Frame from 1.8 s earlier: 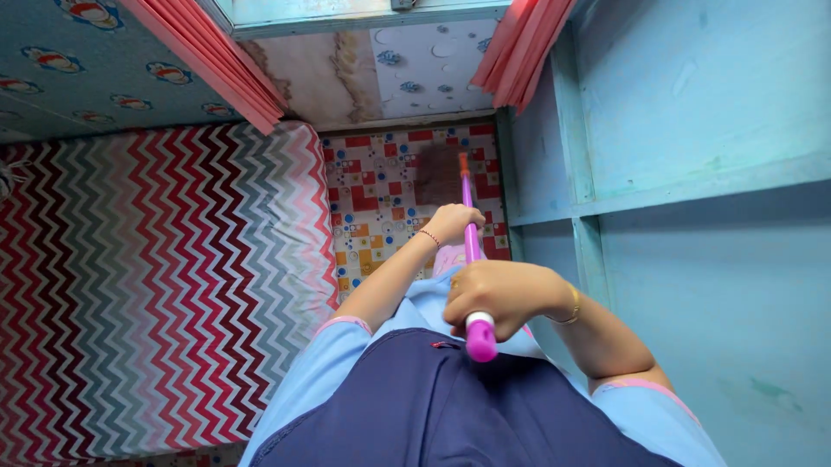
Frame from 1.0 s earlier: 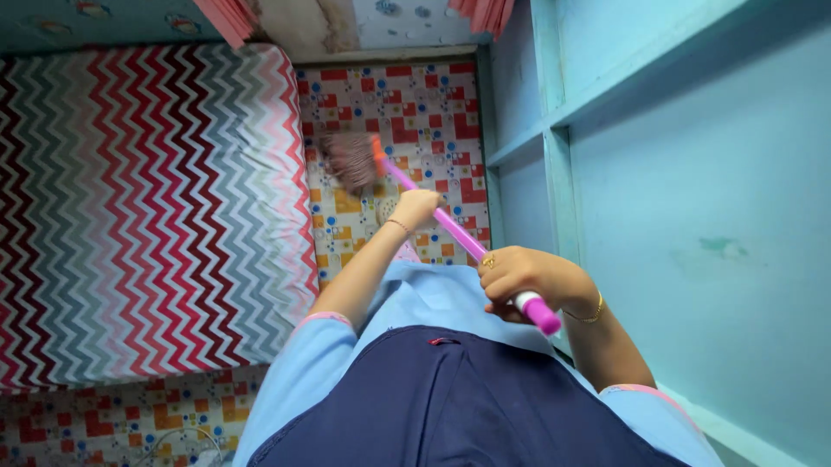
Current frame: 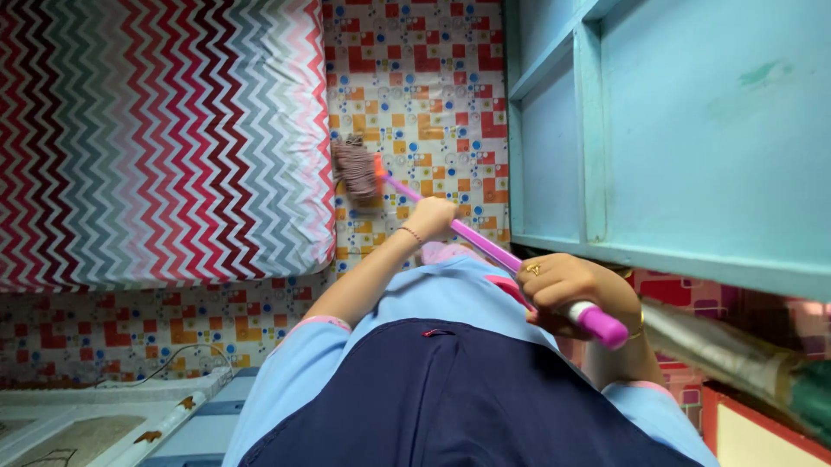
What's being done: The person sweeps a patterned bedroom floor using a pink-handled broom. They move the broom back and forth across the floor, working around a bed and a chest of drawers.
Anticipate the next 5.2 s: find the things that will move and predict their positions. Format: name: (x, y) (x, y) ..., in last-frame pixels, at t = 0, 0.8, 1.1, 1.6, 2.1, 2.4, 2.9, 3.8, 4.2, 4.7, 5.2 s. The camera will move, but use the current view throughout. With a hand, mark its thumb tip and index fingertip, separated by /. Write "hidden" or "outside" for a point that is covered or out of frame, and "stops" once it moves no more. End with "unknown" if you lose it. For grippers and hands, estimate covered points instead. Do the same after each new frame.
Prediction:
pink-handled string mop: (457, 227) (418, 326) (474, 358) (516, 421) (453, 438) (427, 462) outside (158, 425) (92, 409) outside outside
left hand: (454, 231)/(453, 224) (418, 305)/(416, 293) (471, 321)/(474, 314) (510, 371)/(509, 370) (453, 376)/(451, 367) (441, 381)/(437, 381) (356, 399)/(356, 395) (226, 353)/(225, 359) (176, 345)/(179, 347) (71, 350)/(77, 353) outside
right hand: (516, 315)/(554, 324) (462, 454)/(492, 457) outside outside outside outside outside outside outside outside outside

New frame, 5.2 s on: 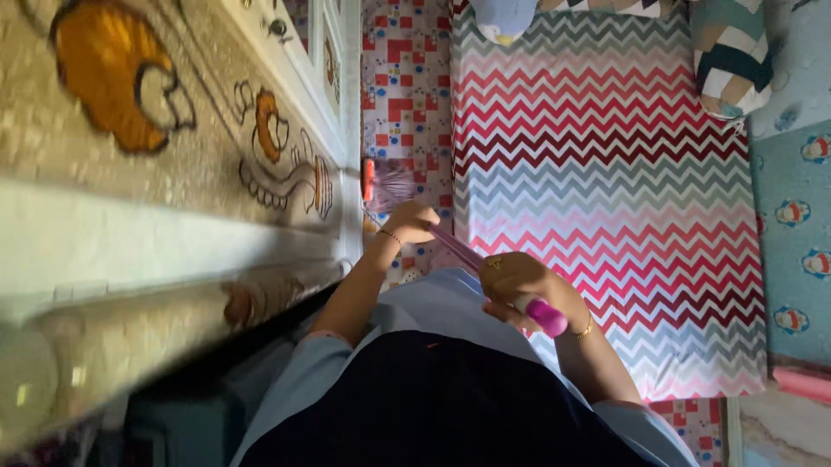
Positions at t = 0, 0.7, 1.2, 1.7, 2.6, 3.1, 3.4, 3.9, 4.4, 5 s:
pink-handled string mop: (438, 233) (465, 63) outside outside outside outside outside (476, 20) (430, 118) (442, 225)
left hand: (437, 230)/(426, 232) (461, 107)/(456, 107) (472, 46)/(475, 38) outside outside outside (440, 2)/outside (474, 80)/(471, 77) (437, 155)/(428, 155) (456, 232)/(446, 233)
right hand: (478, 300)/(508, 317) (505, 43)/(535, 53) outside outside outside outside outside (487, 7)/outside (472, 116)/(503, 122) (448, 306)/(475, 308)

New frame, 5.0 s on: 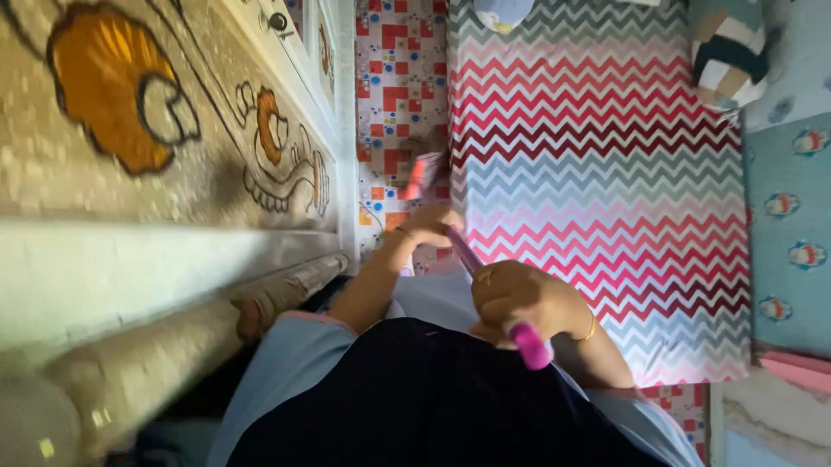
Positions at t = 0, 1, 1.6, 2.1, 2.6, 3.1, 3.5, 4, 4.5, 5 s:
pink-handled string mop: (453, 236) (459, 431) outside outside outside outside outside outside outside outside
left hand: (463, 237)/(451, 237) (452, 377)/(444, 379) outside outside outside outside outside outside outside outside
right hand: (473, 335)/(498, 334) outside outside outside outside outside outside outside outside outside

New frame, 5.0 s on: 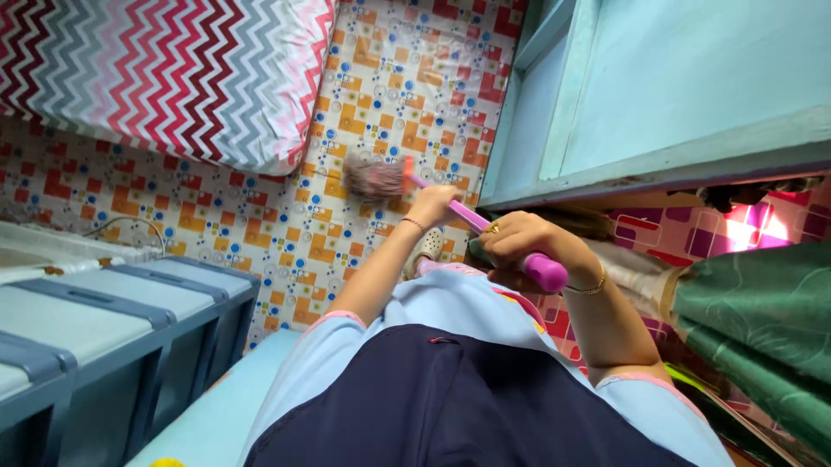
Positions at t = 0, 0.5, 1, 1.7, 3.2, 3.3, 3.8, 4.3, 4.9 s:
pink-handled string mop: (457, 208) (463, 124) (433, 53) (391, 0) outside outside outside outside outside
left hand: (457, 212)/(457, 204) (457, 140)/(463, 130) (430, 91)/(434, 79) (396, 55)/(403, 51) outside outside outside outside outside
right hand: (483, 275)/(516, 277) (479, 150)/(503, 160) (440, 22)/(467, 40) outside outside outside outside outside outside

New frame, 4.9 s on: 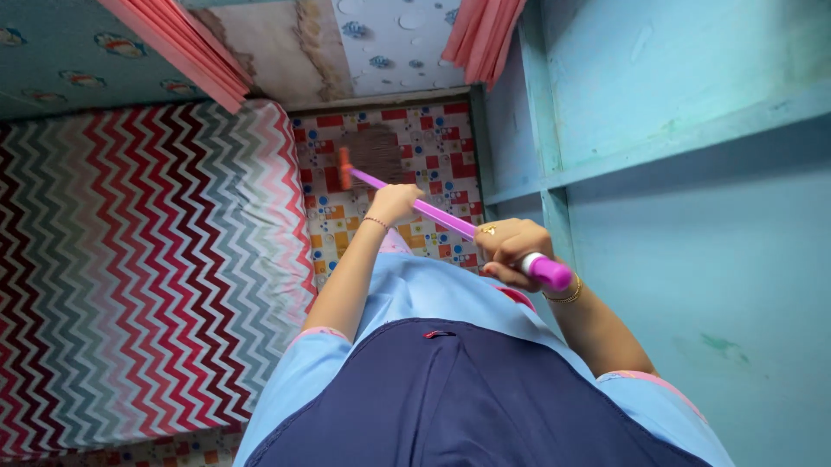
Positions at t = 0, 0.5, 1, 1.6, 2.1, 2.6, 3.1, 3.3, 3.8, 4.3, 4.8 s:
pink-handled string mop: (422, 208) (472, 282) (406, 359) outside outside outside outside outside outside outside outside
left hand: (416, 214)/(422, 206) (472, 266)/(477, 262) (406, 326)/(414, 319) (445, 457)/(450, 450) outside outside outside outside outside outside outside
right hand: (481, 267)/(506, 278) (476, 410)/(508, 409) outside outside outside outside outside outside outside outside outside

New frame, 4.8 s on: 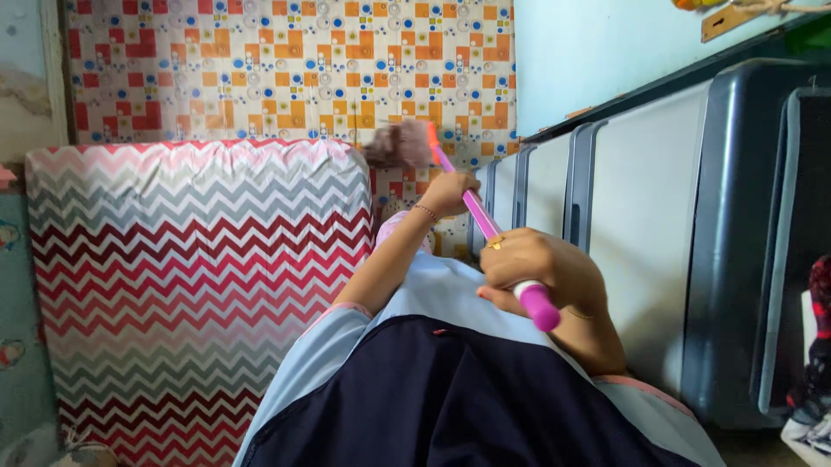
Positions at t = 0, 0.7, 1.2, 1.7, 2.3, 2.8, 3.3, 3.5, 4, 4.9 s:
pink-handled string mop: (470, 201) (430, 293) (442, 399) (438, 413) outside (456, 450) (467, 451) (467, 432) (447, 353) (443, 236)
left hand: (472, 201)/(471, 199) (435, 268)/(437, 263) (454, 361)/(455, 351) (446, 347)/(451, 341) (472, 459)/(475, 449) (456, 386)/(457, 380) (474, 402)/(458, 393) (471, 390)/(458, 378) (457, 308)/(453, 303) (445, 206)/(449, 203)
right hand: (476, 287)/(511, 296) (449, 445)/(487, 451) outside outside outside outside outside outside outside (438, 326)/(459, 338)

